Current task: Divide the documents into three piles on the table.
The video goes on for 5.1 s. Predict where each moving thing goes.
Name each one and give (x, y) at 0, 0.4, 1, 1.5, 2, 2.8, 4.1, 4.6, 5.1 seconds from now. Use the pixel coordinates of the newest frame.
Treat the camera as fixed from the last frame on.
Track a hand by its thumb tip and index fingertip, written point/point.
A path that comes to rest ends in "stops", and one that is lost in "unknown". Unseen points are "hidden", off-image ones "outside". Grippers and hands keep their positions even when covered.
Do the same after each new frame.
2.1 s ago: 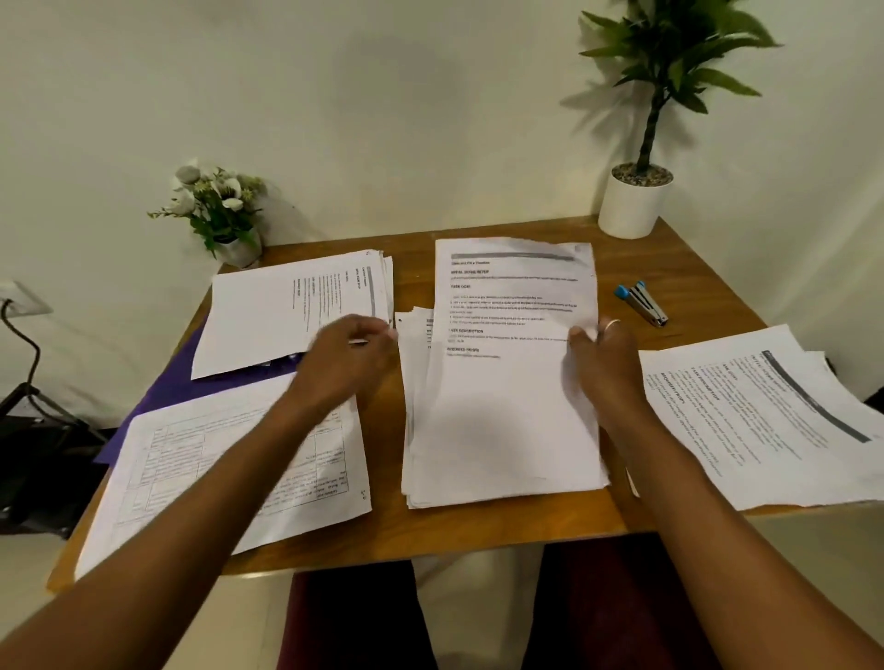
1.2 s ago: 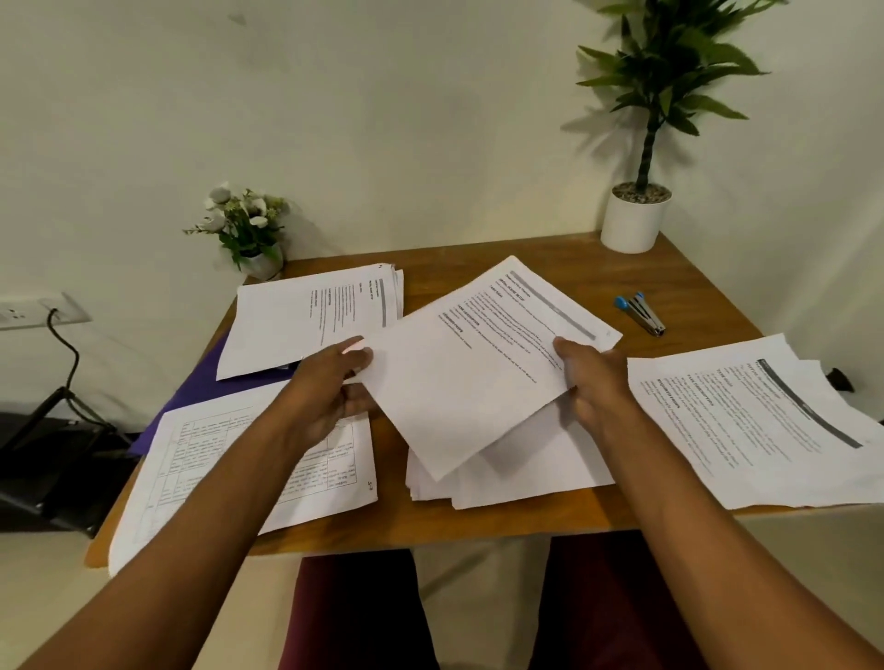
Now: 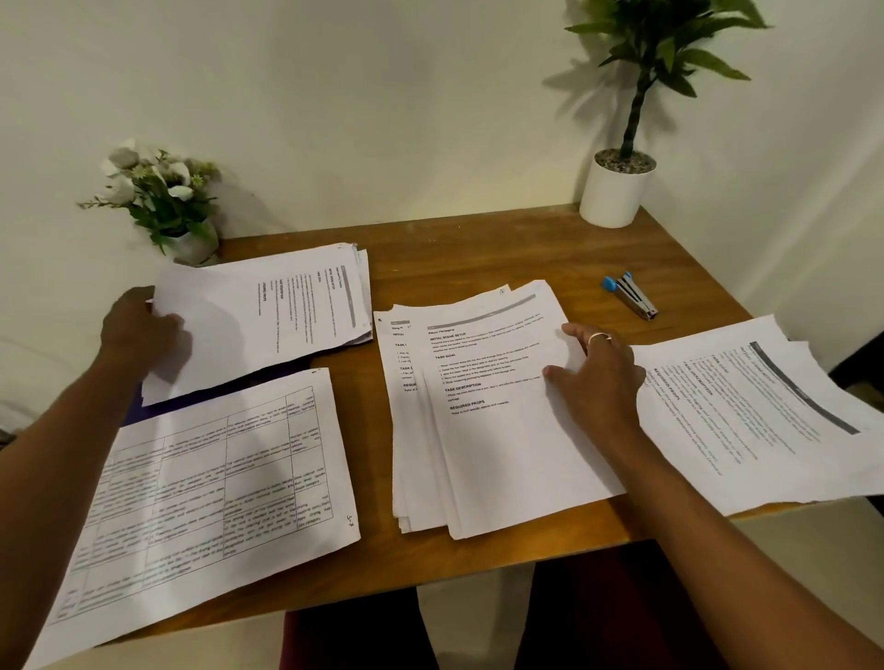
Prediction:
text sheet with gray header bar: (514, 403) (517, 389) (487, 347) (445, 341) (282, 304) (261, 316) stops
sheet with printed table: hidden hidden hidden (487, 445) (487, 445) (491, 394) (198, 504) (206, 502) (206, 502)
left hand: (178, 322)/(163, 310) (282, 308)/(269, 288) (398, 381)/(391, 352) (345, 380)/(349, 367) (202, 332)/(192, 330) (295, 327)/(290, 309) (204, 414)/(204, 426) (260, 400)/(268, 356) (413, 380)/(396, 386)
right hand: (545, 364)/(565, 326) (555, 334)/(562, 326) (543, 334)/(542, 323) (520, 336)/(534, 314) (528, 345)/(545, 326) (547, 335)/(549, 327) (520, 365)/(526, 351) (511, 379)/(536, 341) (513, 380)/(540, 343)

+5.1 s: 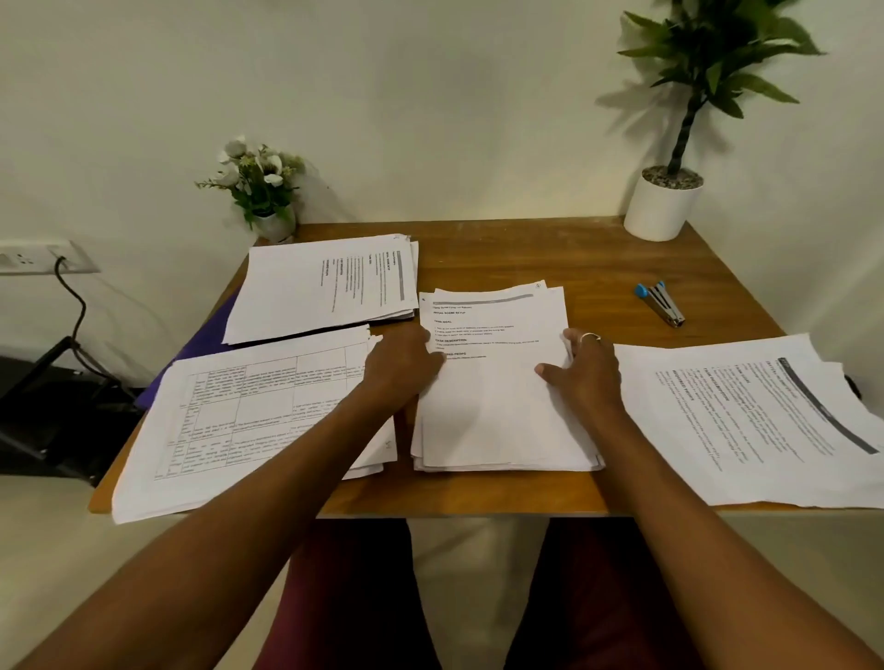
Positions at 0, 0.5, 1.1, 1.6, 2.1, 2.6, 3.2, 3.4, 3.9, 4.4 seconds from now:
text sheet with gray header bar: (497, 376) (501, 369) (506, 314) (400, 268) (319, 280) (322, 281) (322, 281) (322, 281) hidden hidden
text sheet with gray header bar: hidden hidden (491, 375) (491, 375) (491, 375) (494, 366) (505, 331) (466, 313) (339, 298) (321, 285)
left hand: (444, 352)/(429, 356) (448, 332)/(433, 308) (418, 291)/(419, 289) (330, 300)/(326, 302) (242, 302)/(239, 307) (316, 283)/(309, 264) (439, 318)/(436, 311) (398, 298)/(399, 299) (299, 262)/(301, 266) (308, 260)/(309, 234)
right hand: (534, 365)/(564, 335) (535, 359)/(568, 329) (556, 318)/(560, 310) (484, 321)/(505, 313) (522, 350)/(554, 326) (530, 341)/(560, 307) (559, 314)/(564, 306) (547, 316)/(546, 313) (520, 359)/(514, 355) (513, 372)/(520, 360)

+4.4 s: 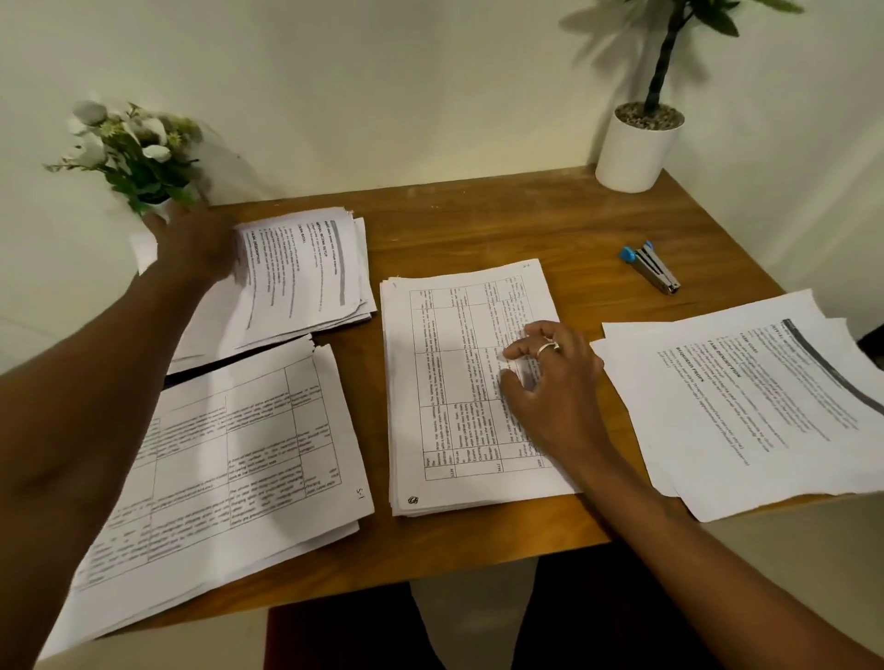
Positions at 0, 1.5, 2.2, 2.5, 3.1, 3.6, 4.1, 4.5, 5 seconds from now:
text sheet with gray header bar: (249, 287) (208, 375) stops
sheet with printed table: (472, 387) (500, 348) (209, 468) (216, 472) (156, 517) (156, 517) hidden hidden hidden
sheet with printed table: hidden hidden (476, 378) (476, 378) (468, 349) (432, 303) (234, 460) (220, 464) (165, 512)
left hand: (227, 254)/(223, 221) (413, 325)/(368, 288) (194, 394)/(229, 359) (223, 384)/(241, 365) (348, 336)/(340, 330) (339, 281)/(362, 286) (217, 375)/(232, 379) (230, 376)/(239, 364) (314, 357)/(326, 323)
right hand: (500, 372)/(507, 358) (560, 313)/(564, 292) (508, 367)/(541, 331) (511, 364)/(546, 321) (547, 313)/(534, 322) (595, 284)/(546, 300) (518, 367)/(539, 341) (512, 361)/(547, 328) (532, 353)/(566, 302)

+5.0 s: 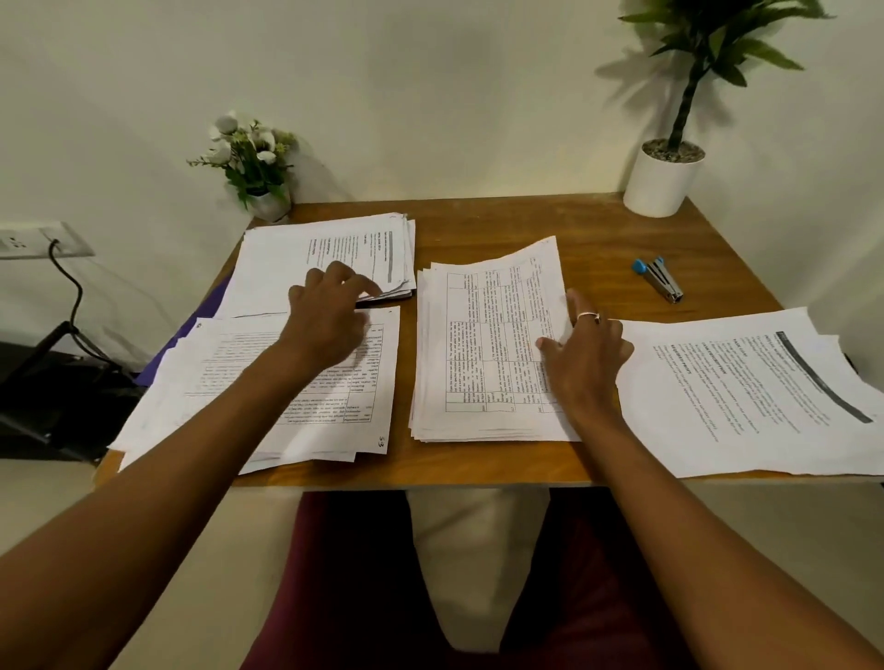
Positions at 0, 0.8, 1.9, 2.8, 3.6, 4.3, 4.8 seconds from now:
sheet with printed table: (495, 345) (479, 303) (292, 389) (265, 390) hidden hidden hidden
sheet with printed table: hidden hidden (490, 349) (501, 296) (298, 378) (273, 404) (273, 404)
sheet with printed table: hidden hidden hidden hidden (496, 352) (491, 346) (507, 301)
left hand: (363, 314)/(375, 290) (413, 274)/(418, 270) (323, 340)/(335, 307) (430, 295)/(413, 317) (314, 311)/(320, 298) (330, 330)/(342, 293) (441, 309)/(423, 321)
right hand: (538, 335)/(571, 294) (546, 301)/(540, 285) (523, 339)/(556, 312) (566, 289)/(561, 283) (521, 342)/(534, 331) (530, 340)/(554, 309) (580, 292)/(576, 307)

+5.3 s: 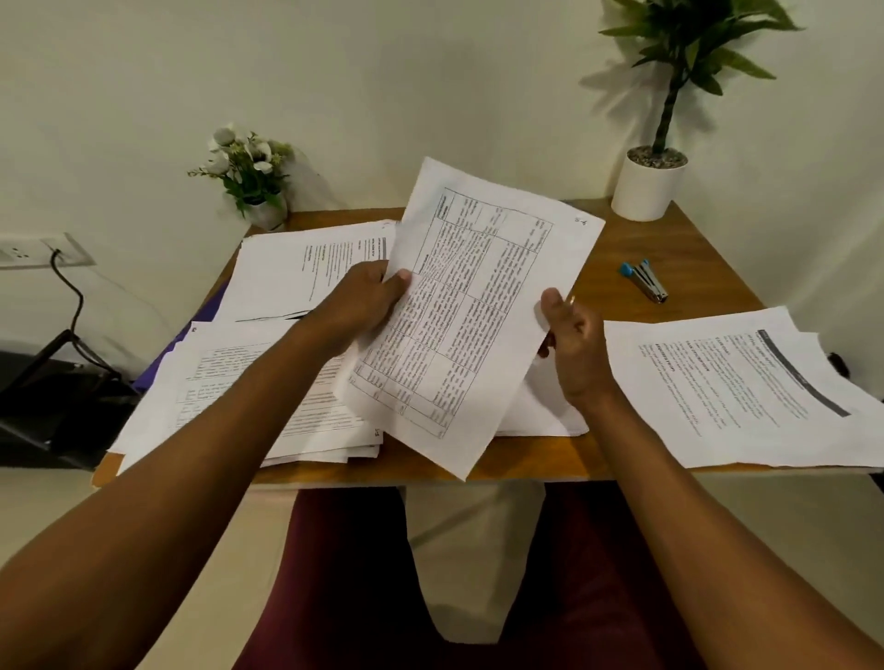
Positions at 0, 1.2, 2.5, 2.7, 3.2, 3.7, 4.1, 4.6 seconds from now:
sheet with printed table: (467, 315) (285, 396) (260, 389) stops
text sheet with dark header bar: hidden (481, 351) (481, 351) (481, 351) (481, 345) (481, 336) (493, 332) (526, 313)
left hand: (412, 267)/(414, 280) (320, 350)/(302, 331) (433, 321)/(415, 299) (438, 325)/(421, 298) (429, 322)/(420, 311) (423, 317)/(419, 319) (434, 302)/(432, 310) (472, 270)/(469, 278)
right hand: (547, 289)/(526, 323) (507, 348)/(541, 325) (519, 349)/(535, 331) (520, 350)/(534, 332) (524, 351)/(538, 324) (519, 350)/(540, 320) (533, 326)/(565, 286) (584, 288)/(593, 280)

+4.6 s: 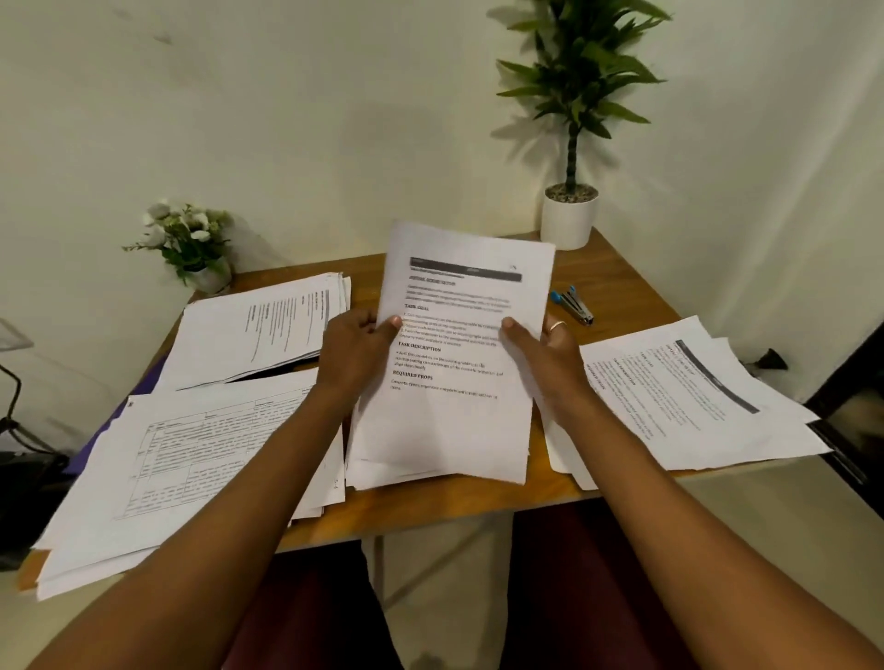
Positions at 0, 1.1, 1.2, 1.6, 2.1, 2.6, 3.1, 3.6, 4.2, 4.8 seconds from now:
text sheet with dark header bar: (453, 352) (653, 392) (651, 393) (651, 393) (651, 393) (651, 393) (651, 393) (651, 393) (651, 393) hidden
text sheet with dark header bar: hidden (428, 389) (428, 389) (428, 389) (428, 389) (428, 389) (427, 394) (442, 357) (505, 357) (621, 379)
left hand: (397, 317)/(396, 325) (541, 361)/(528, 348) (525, 350)/(512, 332) (403, 389)/(378, 363) (404, 389)/(375, 360) (404, 389)/(375, 362) (405, 389)/(375, 362) (403, 362)/(367, 340) (435, 351)/(432, 338) (546, 356)/(505, 338)
right hand: (502, 324)/(515, 313) (590, 389)/(598, 366) (583, 390)/(588, 370) (475, 381)/(484, 358) (463, 372)/(481, 344) (462, 372)/(477, 346) (468, 363)/(472, 347) (487, 348)/(494, 333) (547, 344)/(561, 330) (648, 366)/(697, 322)

